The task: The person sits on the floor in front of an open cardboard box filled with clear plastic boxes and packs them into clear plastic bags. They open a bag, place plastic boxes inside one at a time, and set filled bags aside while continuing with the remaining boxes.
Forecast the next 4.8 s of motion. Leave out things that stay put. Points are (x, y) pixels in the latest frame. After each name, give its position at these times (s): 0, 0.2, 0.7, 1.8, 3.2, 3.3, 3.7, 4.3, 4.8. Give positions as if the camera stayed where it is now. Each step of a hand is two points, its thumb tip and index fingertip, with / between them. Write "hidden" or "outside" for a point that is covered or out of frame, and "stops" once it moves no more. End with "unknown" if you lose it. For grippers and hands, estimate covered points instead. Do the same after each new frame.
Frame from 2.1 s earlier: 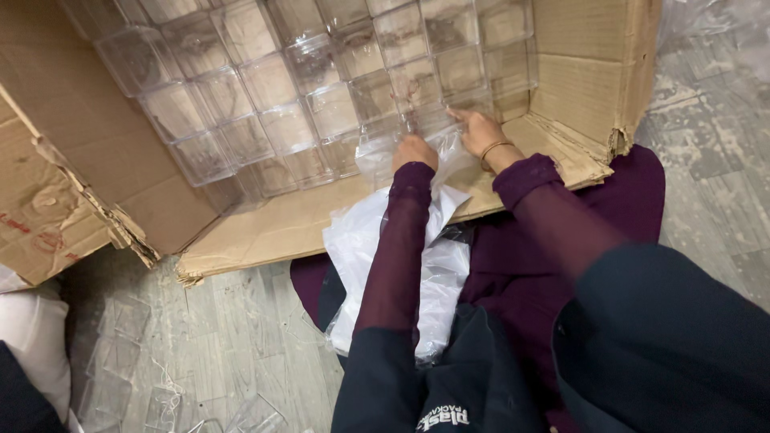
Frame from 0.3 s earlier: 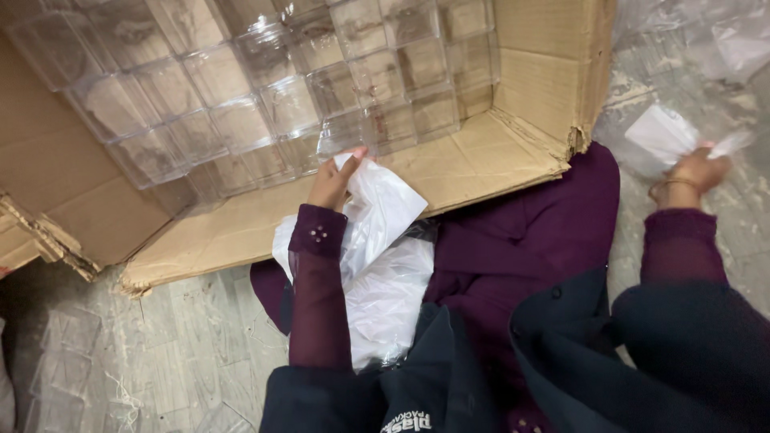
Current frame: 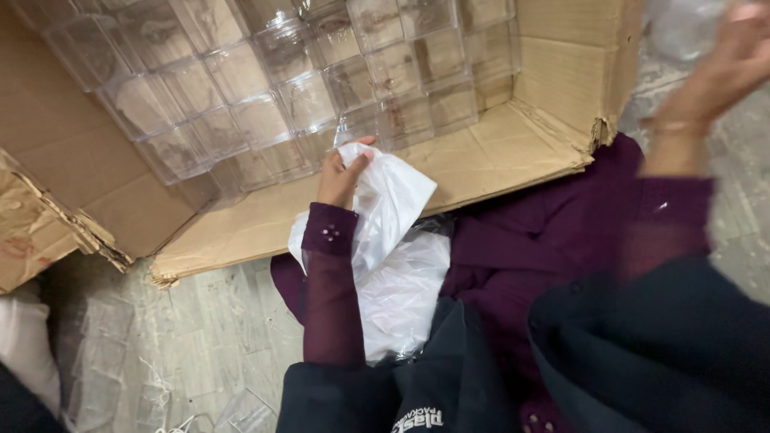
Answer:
bunch of thin white plastic bags: (385, 202) (387, 199) (366, 220) (364, 228) (379, 209) (381, 207) (384, 208) (345, 245) (300, 235)
thin clear plastic bag: hidden hidden (372, 159) (397, 159) hidden hidden hidden hidden hidden
thin clear plastic bag: hidden hidden hidden hidden hidden hidden hidden (381, 193) (372, 143)
left hand: (371, 155)/(373, 141) (370, 145)/(370, 140) (356, 143)/(360, 143) (363, 131)/(364, 130) (363, 144)/(371, 150) (363, 137)/(372, 144) (373, 145)/(376, 141) (340, 166)/(344, 175) (350, 129)/(343, 127)
right hand: (711, 5)/outside (413, 138)/(418, 110) (392, 123)/(389, 124) (404, 131)/(397, 140) unknown

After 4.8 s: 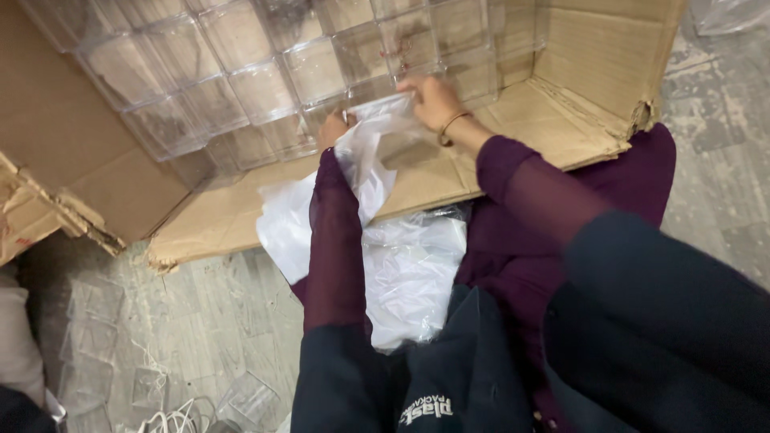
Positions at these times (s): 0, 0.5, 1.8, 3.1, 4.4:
bunch of thin white plastic bags: (301, 216) (307, 223) (395, 177) (384, 201) (395, 181)
thin clear plastic bag: (379, 120) (411, 129) hidden hidden hidden
clear plastic box: (383, 114) (421, 142) hidden hidden hidden
thin clear plastic bag: hidden hidden hidden (408, 136) (434, 85)
left hand: (356, 103)/(348, 101) (392, 136)/(397, 123) (389, 112)/(399, 113) (380, 109)/(389, 111) (409, 113)/(415, 125)
right hand: (415, 96)/(395, 83) (434, 130)/(426, 129) (624, 9)/outside (431, 76)/(426, 85) (457, 107)/(450, 114)

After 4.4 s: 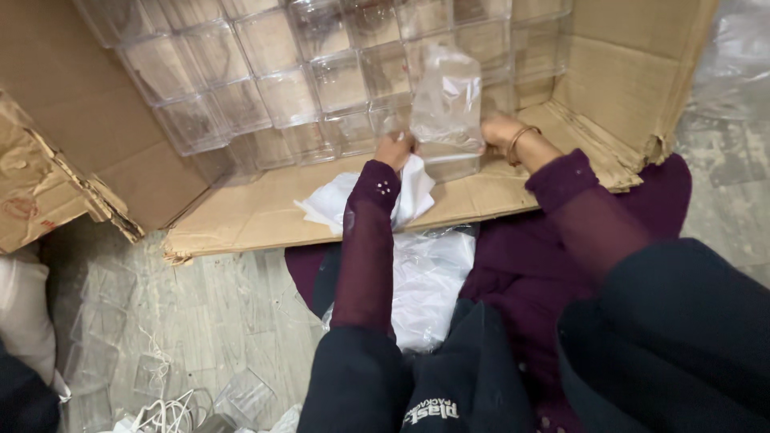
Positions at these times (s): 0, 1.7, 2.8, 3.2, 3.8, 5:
bunch of thin white plastic bags: (403, 192) (401, 180) (414, 178) (414, 186) (329, 188) (395, 185)
thin clear plastic bag: hidden hidden (464, 129) (463, 152) (396, 152) (410, 179)
clear plastic box: hidden (487, 101) (487, 101) (487, 101) (488, 99) (445, 125)
left hand: (422, 128)/(427, 139) (401, 103)/(413, 111) (416, 104)/(422, 103) (443, 129)/(437, 132) (390, 119)/(376, 109) (418, 118)/(429, 117)

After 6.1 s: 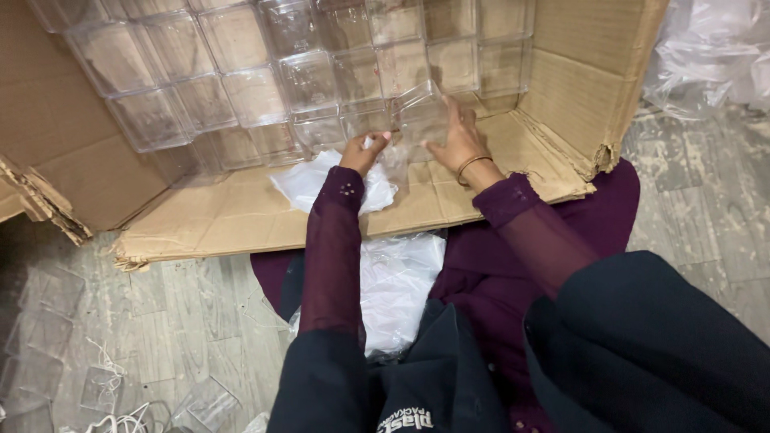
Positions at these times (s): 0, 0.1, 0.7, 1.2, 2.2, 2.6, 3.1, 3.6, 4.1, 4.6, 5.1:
bunch of thin white plastic bags: (315, 183) (313, 182) (366, 181) (385, 185) (393, 176) (338, 172) (382, 166) (357, 109) (392, 188) (403, 197) (393, 209)
thin clear plastic bag: (379, 180) (380, 180) (392, 149) (431, 134) (434, 124) (407, 177) (703, 72) hidden hidden hidden hidden
clear plastic box: (423, 118) (422, 118) (421, 109) (421, 109) (430, 127) (413, 178) (708, 79) hidden hidden hidden hidden
left hand: (396, 124)/(396, 131) (396, 126)/(399, 132) (381, 114)/(391, 115) (413, 130)/(408, 135) (400, 104)/(405, 101) (405, 100)/(405, 95) (376, 107)/(389, 109) (333, 21)/(319, 27) (379, 88)/(375, 101) (395, 117)/(397, 116) (372, 103)/(386, 109)
right hand: (425, 145)/(448, 92) (434, 137)/(446, 94) (406, 144)/(403, 142) (461, 93)/(458, 97) (449, 96)/(431, 94) (425, 132)/(407, 115) (740, 22)/(734, 31) unknown

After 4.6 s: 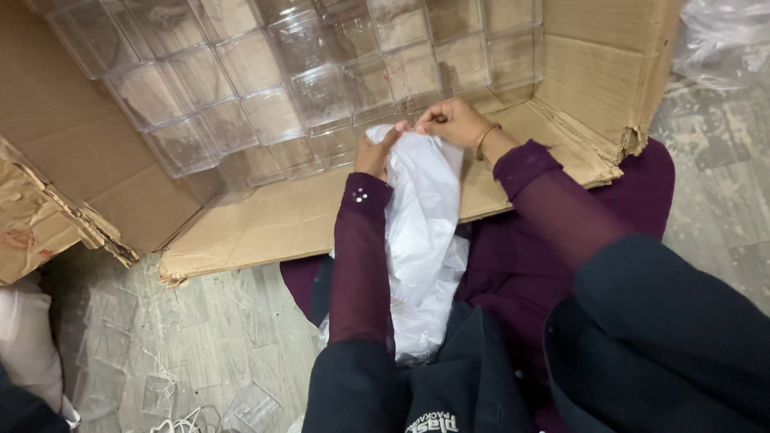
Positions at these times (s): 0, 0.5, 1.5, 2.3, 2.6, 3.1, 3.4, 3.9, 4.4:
bunch of thin white plastic bags: (421, 198) (412, 211) (421, 214) (405, 210) (404, 202) (412, 201) (418, 201) (416, 210) (374, 198)
thin clear plastic bag: hidden (423, 152) (421, 127) (761, 99) (691, 81) stops
clear plastic box: hidden hidden (428, 138) (765, 105) (692, 86) (684, 84) stops
thin clear plastic bag: hidden hidden hidden hidden hidden hidden hidden (413, 148) (354, 121)
left hand: (406, 120)/(409, 119) (382, 109)/(397, 113) (408, 135)/(395, 134) (370, 146)/(355, 148) (353, 144)/(330, 140) (383, 112)/(396, 110) (401, 126)/(399, 114) (400, 121)/(395, 124) (333, 112)/(322, 111)
right hand: (416, 131)/(414, 130) (434, 96)/(436, 108) (433, 117)/(434, 126) (759, 86)/outside (724, 58)/(721, 61) (406, 142)/(400, 129) (415, 130)/(416, 127) (416, 114)/(415, 113) (359, 78)/(355, 76)

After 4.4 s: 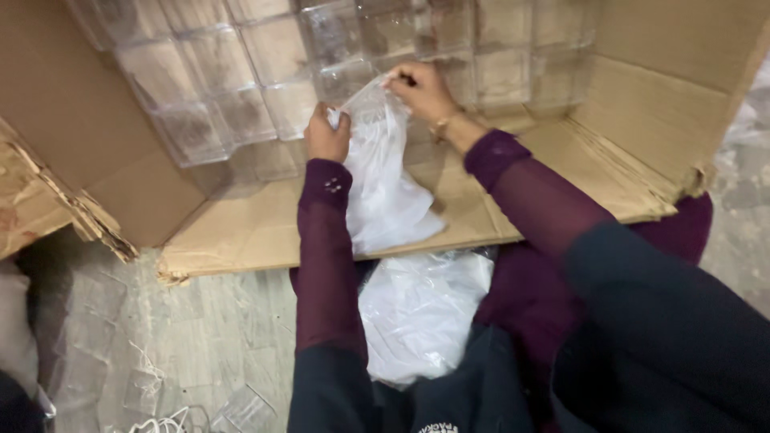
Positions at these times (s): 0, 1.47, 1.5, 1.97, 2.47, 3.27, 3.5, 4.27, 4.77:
bunch of thin white plastic bags: (387, 202) (465, 188) (477, 188) (398, 190) (400, 194) (425, 198) (416, 201) (414, 229) (417, 225)
thin clear plastic bag: (375, 120) (428, 200) (437, 201) hidden hidden hidden hidden hidden hidden
clear plastic box: hidden (430, 193) (444, 201) hidden hidden hidden hidden hidden hidden
clear plastic box: hidden hidden hidden (402, 130) (402, 130) (445, 129) (447, 128) (424, 127) (418, 132)
clear plastic box: hidden hidden hidden (349, 140) (348, 136) (391, 134) (379, 126) hidden hidden
left hand: (353, 108)/(341, 106) (396, 80)/(402, 96) (397, 86)/(398, 99) (336, 146)/(315, 142) (344, 148)/(320, 135) (395, 137)/(370, 111) (384, 128)/(361, 125) (393, 129)/(412, 120) (397, 132)/(415, 118)
right hand: (389, 76)/(384, 73) (427, 146)/(413, 155) (452, 143)/(433, 146) outside (742, 43)/(762, 28) (442, 132)/(457, 104) (447, 128)/(467, 95) (430, 173)/(431, 95) (440, 173)/(436, 98)

